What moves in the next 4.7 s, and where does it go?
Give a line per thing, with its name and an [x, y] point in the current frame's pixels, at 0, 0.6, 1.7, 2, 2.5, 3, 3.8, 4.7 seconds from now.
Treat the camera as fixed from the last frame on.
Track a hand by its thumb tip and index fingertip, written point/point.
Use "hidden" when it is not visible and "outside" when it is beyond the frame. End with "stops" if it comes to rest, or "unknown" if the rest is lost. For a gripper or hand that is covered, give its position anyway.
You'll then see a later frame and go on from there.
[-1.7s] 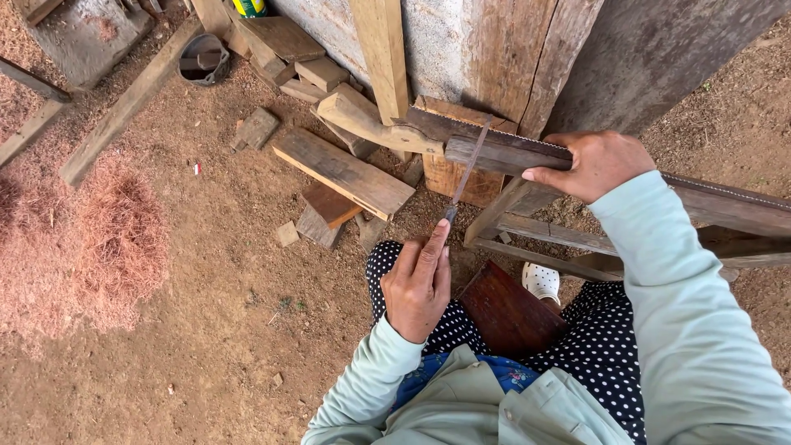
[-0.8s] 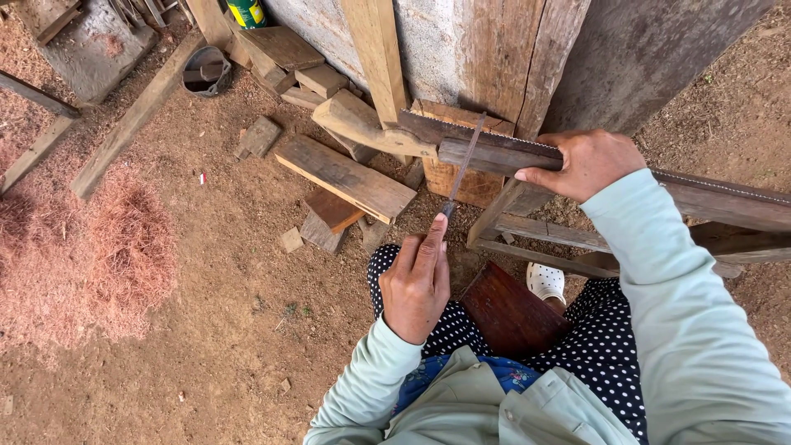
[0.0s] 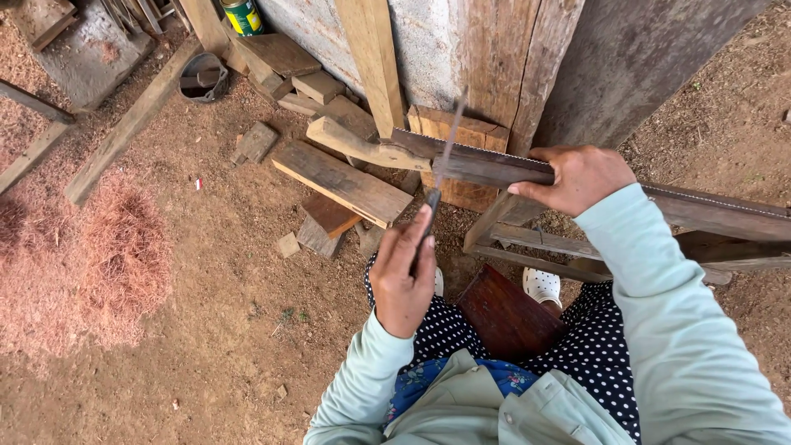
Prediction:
thin metal file with dark handle: [440, 177] [441, 205] [457, 147] [437, 189] [439, 200] [448, 177] [431, 193] [444, 192]
left hand: [427, 238]/[421, 207] [432, 262]/[430, 231] [444, 202]/[442, 171] [425, 245]/[422, 214] [427, 256]/[426, 226] [438, 234]/[435, 201] [425, 246]/[412, 221] [436, 245]/[431, 214]

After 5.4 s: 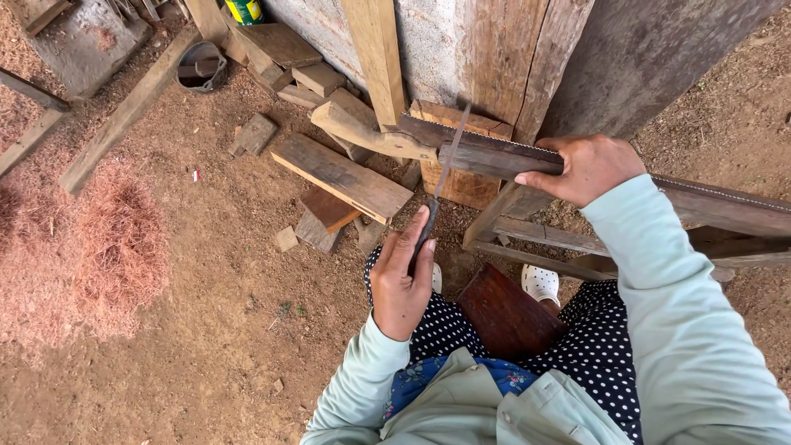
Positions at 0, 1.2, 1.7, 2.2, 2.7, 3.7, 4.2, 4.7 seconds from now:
thin metal file with dark handle: [440, 185] [453, 174] [445, 179] [447, 194] [453, 188] [433, 192] [438, 195] [451, 153]
left hand: [429, 243]/[422, 207] [444, 227]/[438, 190] [433, 233]/[427, 197] [438, 249]/[431, 214] [444, 240]/[437, 204] [424, 246]/[416, 213] [429, 249]/[423, 215] [439, 207]/[433, 174]

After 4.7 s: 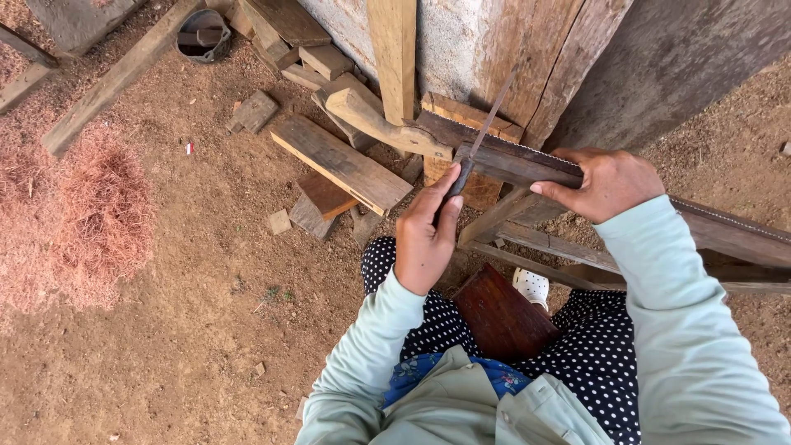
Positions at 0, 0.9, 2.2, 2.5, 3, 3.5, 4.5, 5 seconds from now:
thin metal file with dark handle: [475, 147] [461, 190] [413, 179] [423, 186] [446, 191] [446, 194] [446, 197] [438, 195]
left hand: [456, 201]/[454, 167] [444, 241]/[442, 208] [402, 239]/[394, 209] [404, 244]/[396, 213] [430, 245]/[423, 212] [427, 247]/[426, 212] [431, 251]/[425, 218] [426, 252]/[422, 220]
right hand: [533, 193]/[557, 155] [538, 187]/[561, 153] [509, 178]/[529, 123] [489, 180]/[517, 144] [491, 180]/[521, 143] [490, 174]/[519, 155] [493, 183]/[522, 155] [495, 181]/[524, 157]

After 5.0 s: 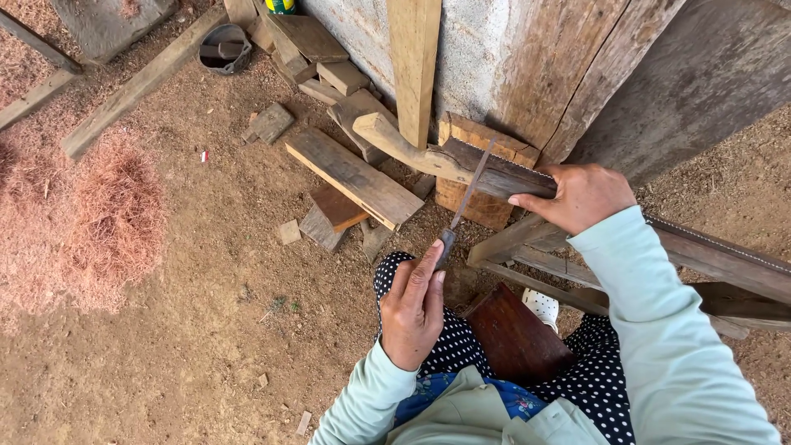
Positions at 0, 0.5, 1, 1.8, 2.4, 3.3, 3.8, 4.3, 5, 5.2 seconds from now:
thin metal file with dark handle: [456, 219] [469, 223] [476, 204] [463, 214] [464, 214] [472, 187] [457, 221] stops
left hand: [442, 276]/[440, 244] [449, 276]/[449, 244] [455, 258]/[454, 223] [442, 268]/[442, 236] [444, 268]/[446, 235] [450, 242]/[449, 210] [438, 273]/[439, 241] [438, 275]/[440, 245] stops
right hand: [512, 205]/[541, 181] [508, 206]/[543, 183] [506, 207]/[539, 191] [506, 204]/[544, 189] [507, 202]/[547, 186] [508, 214]/[543, 197] [507, 209]/[539, 184] stops

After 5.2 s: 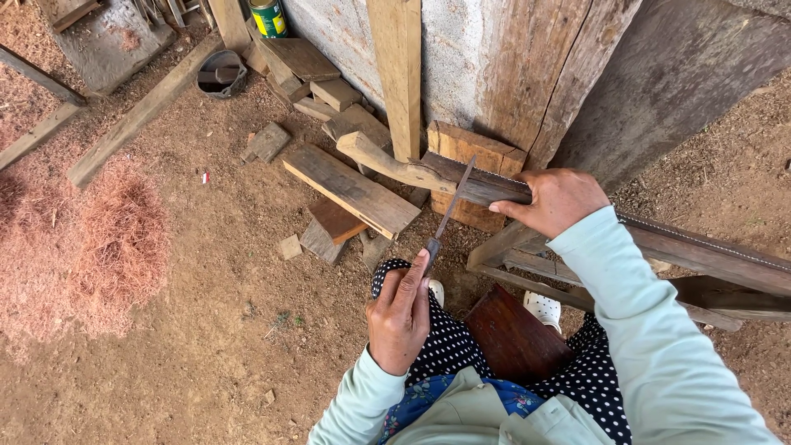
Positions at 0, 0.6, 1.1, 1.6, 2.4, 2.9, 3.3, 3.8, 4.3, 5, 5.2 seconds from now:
thin metal file with dark handle: [440, 230] [441, 230] [469, 177] [434, 225] [428, 231] [449, 191] [427, 206] [431, 233] [455, 170] [437, 229] [436, 227]
left hand: [424, 282]/[424, 251] [426, 284]/[425, 252] [449, 228]/[446, 199] [420, 278]/[416, 249] [418, 277]/[411, 246] [438, 239]/[436, 212] [413, 261]/[409, 234] [419, 285]/[416, 258] [441, 214]/[439, 187] [421, 278]/[418, 252] [421, 277]/[418, 249]
right hand: [491, 211]/[524, 191] [492, 211]/[522, 189] [491, 221]/[520, 202] [490, 217]/[523, 198] [550, 228]/[586, 200] [549, 228]/[584, 202] [552, 226]/[588, 198] [555, 227]/[587, 200] [558, 227]/[590, 202] [559, 224]/[592, 197] [559, 223]/[592, 195]

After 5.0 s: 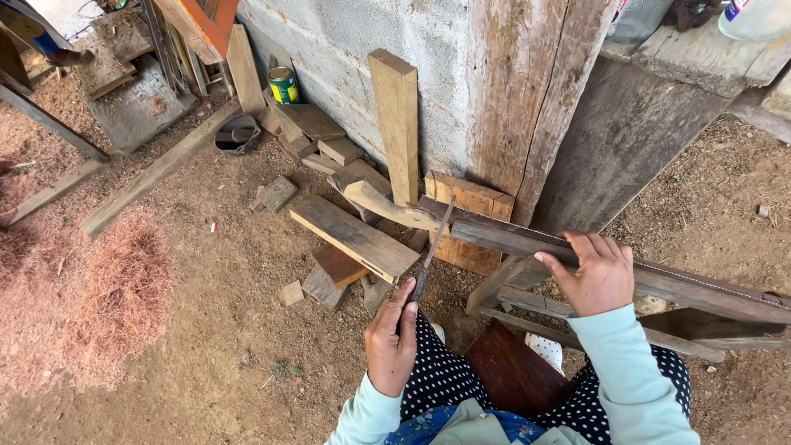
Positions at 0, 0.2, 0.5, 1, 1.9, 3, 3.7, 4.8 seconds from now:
thin metal file with dark handle: [428, 260] [427, 258] [427, 255] [444, 214] [417, 259] [415, 250] [426, 237] [412, 258]
left hand: [413, 304]/[410, 280] [414, 304]/[411, 278] [412, 297]/[410, 271] [431, 259]/[427, 231] [407, 305]/[398, 279] [407, 293]/[398, 266] [416, 281]/[409, 254] [405, 304]/[396, 276]

